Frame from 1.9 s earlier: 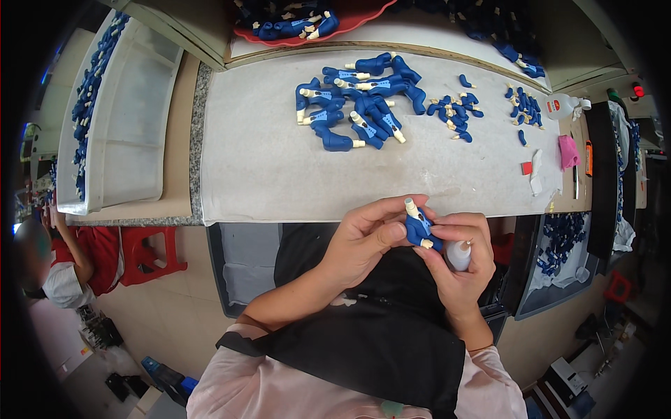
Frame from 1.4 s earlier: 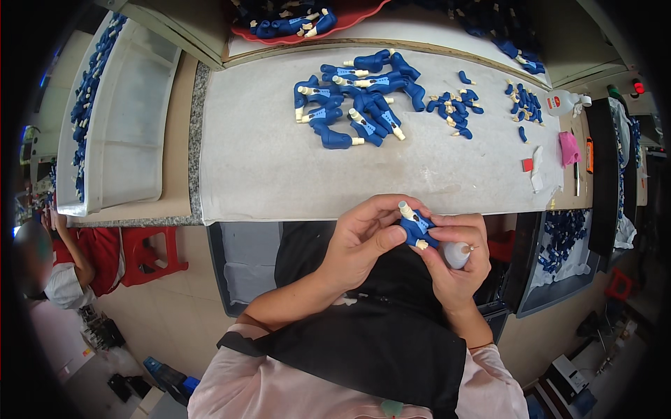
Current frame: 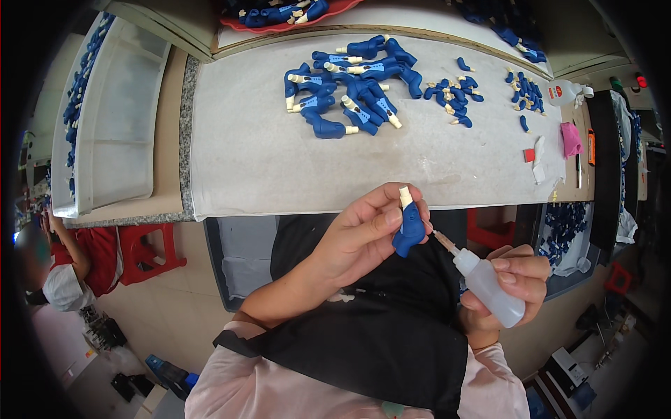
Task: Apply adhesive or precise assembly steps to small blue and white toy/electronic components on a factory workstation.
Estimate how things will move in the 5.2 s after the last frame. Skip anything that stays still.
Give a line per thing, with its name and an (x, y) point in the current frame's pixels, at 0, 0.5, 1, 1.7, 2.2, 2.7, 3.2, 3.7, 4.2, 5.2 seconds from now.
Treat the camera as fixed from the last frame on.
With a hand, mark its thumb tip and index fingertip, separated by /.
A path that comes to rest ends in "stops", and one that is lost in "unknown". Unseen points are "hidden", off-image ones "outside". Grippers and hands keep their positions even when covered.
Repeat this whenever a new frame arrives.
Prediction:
needle-tip glue bottle: (489, 287) (472, 286) (473, 286) (475, 284) (475, 283) (474, 284) (471, 286) (473, 284) (473, 283) (551, 178)
right hand: (444, 299)/(500, 279) (429, 304)/(480, 278) (428, 304)/(481, 277) (429, 300)/(482, 275) (432, 295)/(487, 271) (430, 300)/(482, 273) (428, 302)/(477, 275) (429, 299)/(480, 272) (427, 295)/(480, 274) (538, 172)/(548, 159)

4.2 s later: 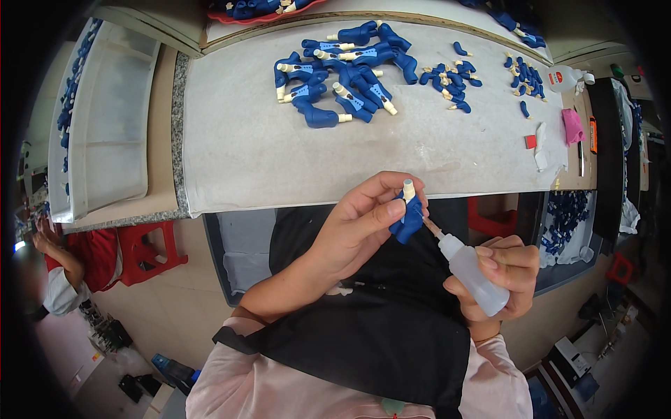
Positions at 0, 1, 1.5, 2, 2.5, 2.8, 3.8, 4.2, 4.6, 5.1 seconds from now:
blue suited figurine body: (408, 215) (400, 207) (413, 200) (412, 206) (414, 212) (413, 218) (416, 214) (413, 216) (414, 215) (412, 222)
needle-tip glue bottle: (475, 275) (554, 165) (548, 149) (467, 241) (449, 258) (441, 269) (479, 228) (451, 255) (451, 263) (440, 282)
small blue figurine arm: (524, 109) (524, 109) (521, 124) (431, 205) (427, 205) (427, 210) (435, 208) (426, 208) (426, 207) (425, 218)
left hand: (400, 204)/(418, 183) (387, 195)/(400, 176) (397, 189)/(414, 170) (403, 202)/(409, 179) (409, 212)/(415, 187) (409, 215)/(415, 194) (413, 206)/(418, 190) (414, 215)/(418, 192) (413, 218)/(421, 195) (409, 227)/(420, 205)
right hand: (427, 287)/(482, 266) (540, 159)/(550, 146) (524, 141)/(527, 133) (439, 217)/(444, 202) (446, 227)/(444, 208) (449, 237)/(446, 217) (445, 221)/(445, 204) (446, 228)/(445, 212) (447, 229)/(447, 215) (440, 238)/(448, 236)

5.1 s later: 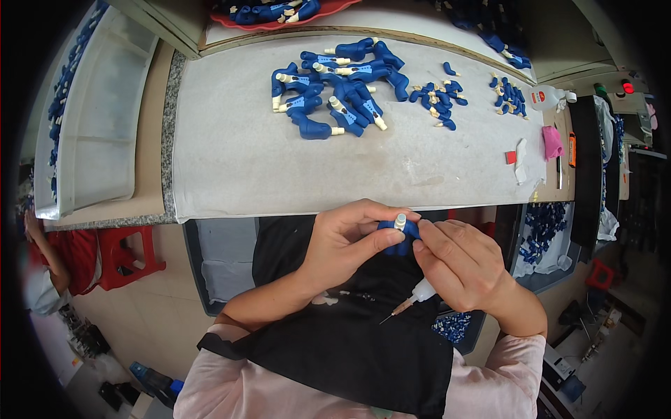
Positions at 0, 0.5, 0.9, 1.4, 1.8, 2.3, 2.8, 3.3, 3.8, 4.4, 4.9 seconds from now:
blue suited figurine body: (398, 233) (401, 232) (401, 225) (398, 218) (390, 198) (401, 205) (402, 211) (400, 212) (401, 218) (403, 220) (402, 210)
needle-tip glue bottle: (426, 289) (445, 287) (456, 247) (444, 234) (436, 223) (428, 247) (426, 255) (448, 245) (448, 241) (441, 248) (426, 262)
small blue figurine arm: (413, 229) (415, 228) (414, 229) (409, 218) (406, 199) (388, 217) (388, 227) (416, 219) (418, 219) (414, 220) (393, 229)
left hand: (396, 238)/(407, 217) (395, 246)/(402, 236) (397, 237)/(399, 230) (394, 227)/(395, 210) (388, 208)/(391, 188) (374, 202)/(394, 176) (380, 207)/(404, 181) (388, 221)/(392, 195) (393, 224)/(400, 203) (388, 224)/(402, 206) (383, 216)/(393, 193)
right hand: (426, 248)/(433, 246) (424, 251)/(428, 240) (413, 240)/(417, 226) (413, 222)/(421, 219) (402, 211)/(414, 200) (396, 217)/(420, 195) (404, 223)/(420, 206) (410, 236)/(437, 203) (413, 225)/(423, 214) (409, 229)/(421, 219) (383, 238)/(415, 225)

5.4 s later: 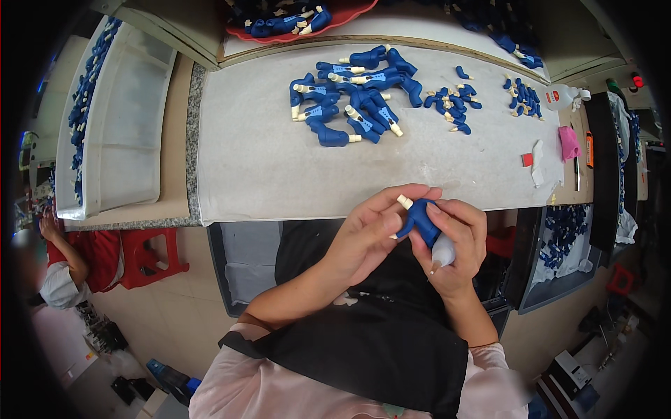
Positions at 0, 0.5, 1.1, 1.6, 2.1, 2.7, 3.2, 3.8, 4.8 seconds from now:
blue suited figurine body: (419, 219) (284, 170) (238, 149) stops
needle-tip glue bottle: (442, 251) (448, 235) (478, 232) (488, 228) (499, 284) (483, 288) stops
small blue figurine arm: (405, 227) (326, 192) (247, 158) stops
blue suited figurine body: (334, 137) (334, 137) (344, 137) (413, 189) (429, 219) (429, 222) (428, 222) (428, 221) (423, 216)
left hand: (401, 213)/(426, 191) (285, 173)/(283, 147) (336, 151)/(346, 126) (401, 187)/(413, 154) (418, 216)/(424, 198) (416, 220)/(425, 201) (419, 220)/(424, 204) (418, 219)/(429, 199) (411, 215)/(419, 197)
right hand: (411, 229)/(430, 210) (408, 227)/(435, 193) (449, 219)/(468, 193) (473, 241)/(491, 204) (457, 302)/(519, 277) (444, 301)/(500, 285) (440, 305)/(495, 281) (442, 303)/(497, 283) (442, 296)/(498, 279)

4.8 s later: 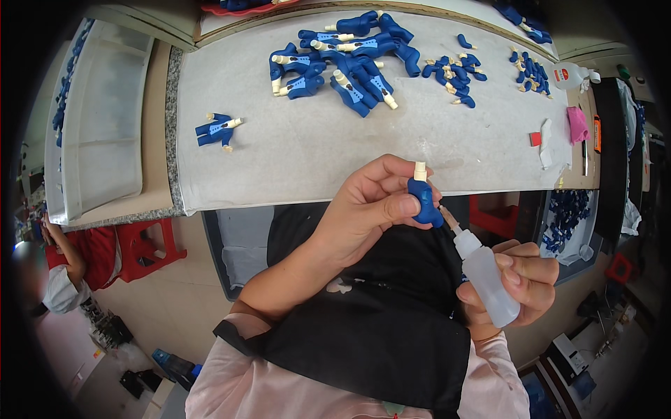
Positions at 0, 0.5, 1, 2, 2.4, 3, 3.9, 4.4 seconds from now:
needle-tip glue bottle: (486, 280) (485, 282) (482, 285) (479, 284) (479, 273) (552, 150) (488, 137) (500, 157)
blue suited figurine body: (424, 200) (422, 196) (423, 196) (421, 193) (421, 197) (408, 188) (413, 187) (419, 187)
small blue figurine arm: hidden hidden hidden hidden hidden (529, 87) (466, 112) (463, 130)
left hand: (410, 198)/(419, 177) (407, 198)/(421, 170) (408, 195)/(425, 165) (405, 194)/(422, 162) (407, 195)/(420, 168) (391, 184)/(411, 162) (391, 179)/(417, 158) (398, 182)/(419, 158)
right hand: (443, 291)/(507, 275) (440, 298)/(503, 280) (438, 296)/(503, 282) (434, 298)/(492, 281) (436, 283)/(498, 268) (539, 152)/(550, 138) (476, 130)/(480, 116) (475, 145)/(477, 133)

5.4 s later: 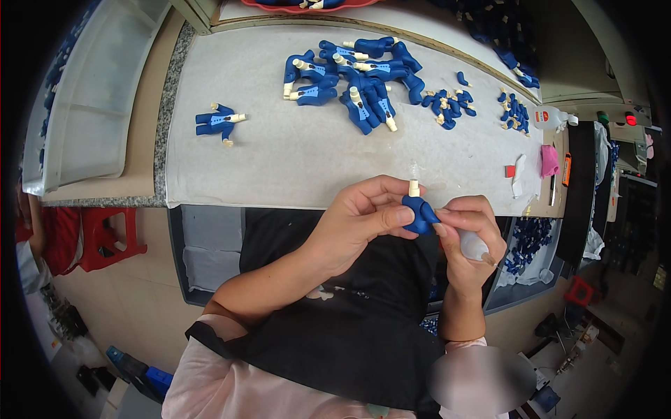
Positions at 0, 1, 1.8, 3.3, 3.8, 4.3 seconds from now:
needle-tip glue bottle: (474, 246) (457, 268) (454, 291) (438, 296) (460, 261) (473, 230)
blue suited figurine body: (415, 212) (414, 223) (413, 221) (406, 236) (420, 220) (429, 216)
small blue figurine arm: (429, 214) (423, 224) (413, 232) (403, 230) (414, 215) (428, 205)
left hand: (404, 209)/(418, 190) (405, 224)/(416, 204) (403, 220)/(417, 194) (382, 216)/(424, 196) (398, 200)/(429, 197) (401, 196)/(414, 209)
right hand: (432, 223)/(440, 211) (431, 231)/(436, 220) (412, 266)/(445, 251) (408, 262)/(422, 250) (428, 235)/(443, 224) (443, 222)/(452, 212)

